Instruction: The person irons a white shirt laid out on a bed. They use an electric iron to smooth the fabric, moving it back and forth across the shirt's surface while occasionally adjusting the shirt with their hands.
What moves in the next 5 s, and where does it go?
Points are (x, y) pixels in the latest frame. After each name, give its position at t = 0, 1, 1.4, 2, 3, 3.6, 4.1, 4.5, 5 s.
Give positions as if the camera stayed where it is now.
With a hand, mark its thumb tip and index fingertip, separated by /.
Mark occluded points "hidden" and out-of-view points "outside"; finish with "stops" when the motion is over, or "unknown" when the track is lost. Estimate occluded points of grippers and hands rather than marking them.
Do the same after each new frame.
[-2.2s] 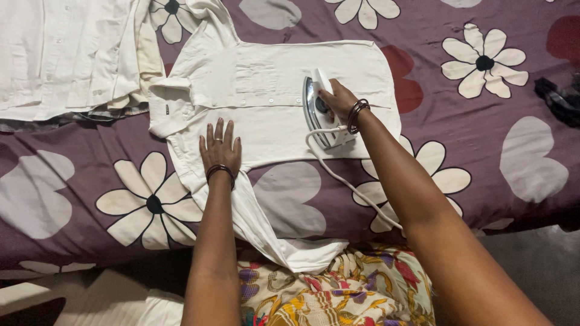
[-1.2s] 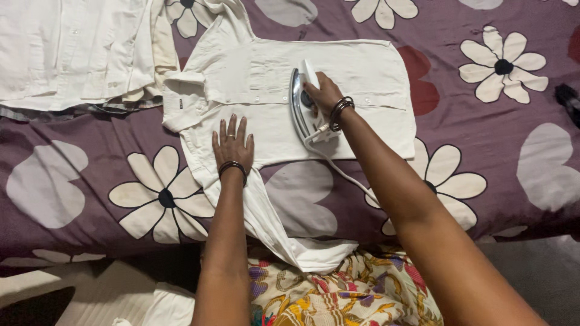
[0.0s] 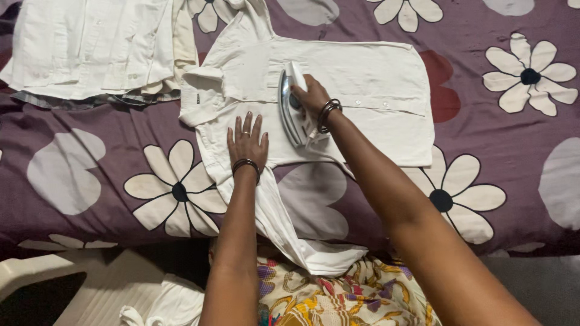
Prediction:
white and chrome electric iron: (295, 106) (292, 101) (268, 101) (273, 105) (240, 110) (239, 119) (274, 104) (275, 97) (292, 89)
left hand: (266, 135)/(259, 115) (267, 135)/(259, 115) (256, 139)/(246, 114) (217, 110)/(209, 99) (216, 101)/(211, 99) (208, 114)/(218, 95) (243, 120)/(237, 98) (242, 121)/(235, 101) (253, 112)/(242, 89)
right hand: (292, 88)/(297, 81) (284, 83)/(290, 78) (259, 86)/(267, 78) (265, 88)/(267, 81) (228, 92)/(240, 82) (226, 102)/(237, 93) (266, 90)/(271, 80) (266, 83)/(272, 72) (285, 77)/(286, 67)

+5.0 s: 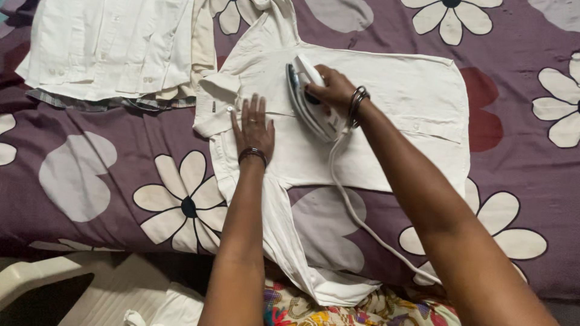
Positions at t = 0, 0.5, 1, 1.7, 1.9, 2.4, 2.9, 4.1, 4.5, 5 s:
white and chrome electric iron: (314, 100) (315, 91) (308, 88) (319, 83) (340, 84) (334, 70) (323, 78) (295, 82) (284, 80) (267, 69)
right hand: (306, 88)/(308, 77) (309, 76)/(313, 71) (297, 69)/(302, 65) (309, 64)/(312, 60) (330, 72)/(330, 57) (324, 50)/(327, 39) (316, 69)/(314, 52) (292, 73)/(290, 56) (279, 69)/(276, 49) (261, 54)/(259, 36)

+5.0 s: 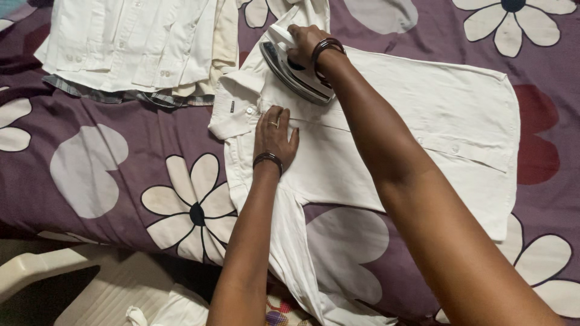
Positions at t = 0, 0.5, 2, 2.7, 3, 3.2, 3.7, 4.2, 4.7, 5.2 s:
white and chrome electric iron: (295, 69) (287, 80) (277, 81) (330, 80) (360, 85) (375, 84) (412, 90) (450, 96) (476, 100) (496, 109)
left hand: (297, 129)/(286, 108) (300, 128)/(285, 106) (282, 113)/(264, 93) (282, 116)/(268, 98) (282, 116)/(267, 98) (281, 116)/(267, 99) (286, 118)/(277, 97) (288, 117)/(281, 101) stops
right hand: (291, 53)/(290, 32) (278, 67)/(278, 50) (271, 67)/(273, 53) (325, 67)/(330, 52) (356, 70)/(363, 57) (375, 71)/(382, 55) (412, 75)/(422, 59) (454, 81)/(464, 64) (484, 84)/(496, 68) (505, 93)/(518, 80)

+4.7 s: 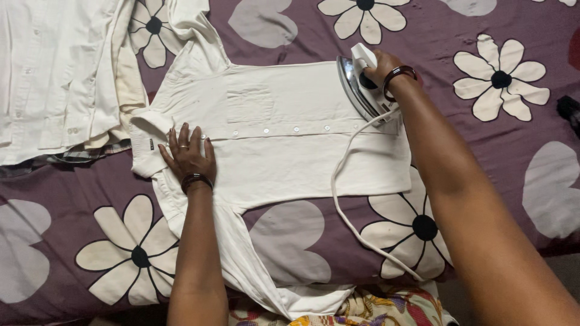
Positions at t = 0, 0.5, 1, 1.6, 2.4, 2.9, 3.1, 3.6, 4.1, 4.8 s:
white and chrome electric iron: (365, 87) (383, 90) (391, 95) (336, 102) (269, 112) (293, 109) (304, 108) (327, 106) (347, 105) (375, 104)
left hand: (208, 142)/(198, 130) (208, 143)/(199, 131) (209, 143)/(200, 131) (236, 159)/(226, 137) stops
right hand: (366, 72)/(371, 57) (384, 76)/(391, 63) (395, 81)/(406, 68) (338, 97)/(333, 81) (269, 94)/(263, 90) (295, 95)/(287, 87) (310, 92)/(299, 85) (334, 93)/(327, 84) (357, 93)/(349, 83) (386, 91)/(379, 83)

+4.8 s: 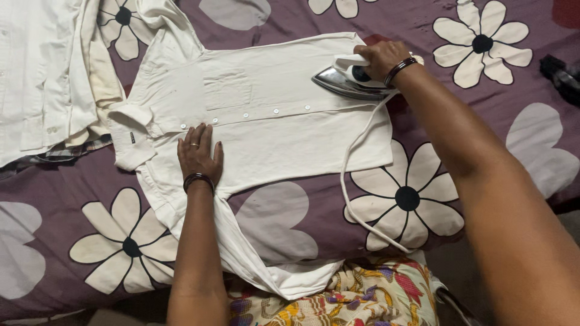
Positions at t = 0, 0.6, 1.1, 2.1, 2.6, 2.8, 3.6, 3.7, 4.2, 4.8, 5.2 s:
white and chrome electric iron: (355, 79) (369, 79) (410, 96) (392, 111) (390, 117) (375, 127) (328, 131) (334, 130) (371, 130) (386, 126) (319, 129)
left hand: (219, 145)/(209, 126) (220, 145)/(210, 126) (220, 144)/(210, 126) (219, 145)/(209, 125) (221, 156)/(211, 135) (222, 158)/(213, 137) (221, 158)/(212, 139) (221, 159)/(212, 139) (222, 160)/(214, 139) (221, 163)/(209, 143) (218, 164)/(198, 145)
right hand: (365, 65)/(358, 57) (379, 64)/(373, 57) (420, 87)/(428, 65) (395, 94)/(404, 84) (389, 102)/(393, 90) (375, 119)/(375, 103) (321, 122)/(320, 109) (330, 121)/(327, 106) (374, 120)/(369, 101) (384, 119)/(378, 102) (315, 121)/(307, 103)

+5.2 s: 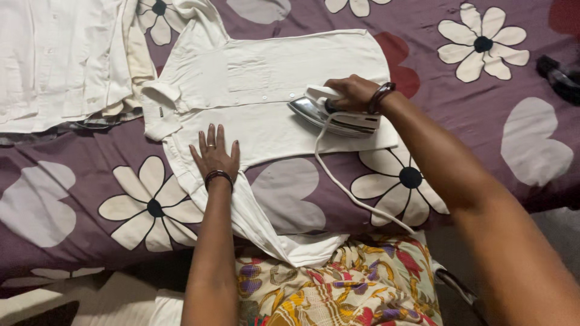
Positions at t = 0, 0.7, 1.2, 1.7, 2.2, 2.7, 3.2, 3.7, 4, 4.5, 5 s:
white and chrome electric iron: (333, 112) (299, 116) (285, 130) (294, 153) (279, 135) (249, 121) (225, 129) (213, 138) (216, 145) (225, 158) (240, 173)
left hand: (237, 143)/(219, 125) (236, 144)/(219, 127) (233, 144)/(216, 127) (233, 147)/(216, 128) (222, 159)/(204, 142) (221, 158)/(201, 143) (215, 160)/(195, 145) (199, 160)/(177, 145) (192, 163)/(170, 150) (184, 167)/(164, 155) (189, 166)/(170, 155)
right hand: (330, 104)/(322, 89) (292, 108)/(288, 93) (281, 125)/(271, 108) (289, 152)/(278, 137) (275, 130)/(267, 115) (243, 114)/(234, 100) (219, 124)/(209, 112) (207, 132)/(191, 117) (213, 141)/(197, 129) (221, 154)/(208, 144) (231, 169)/(222, 156)

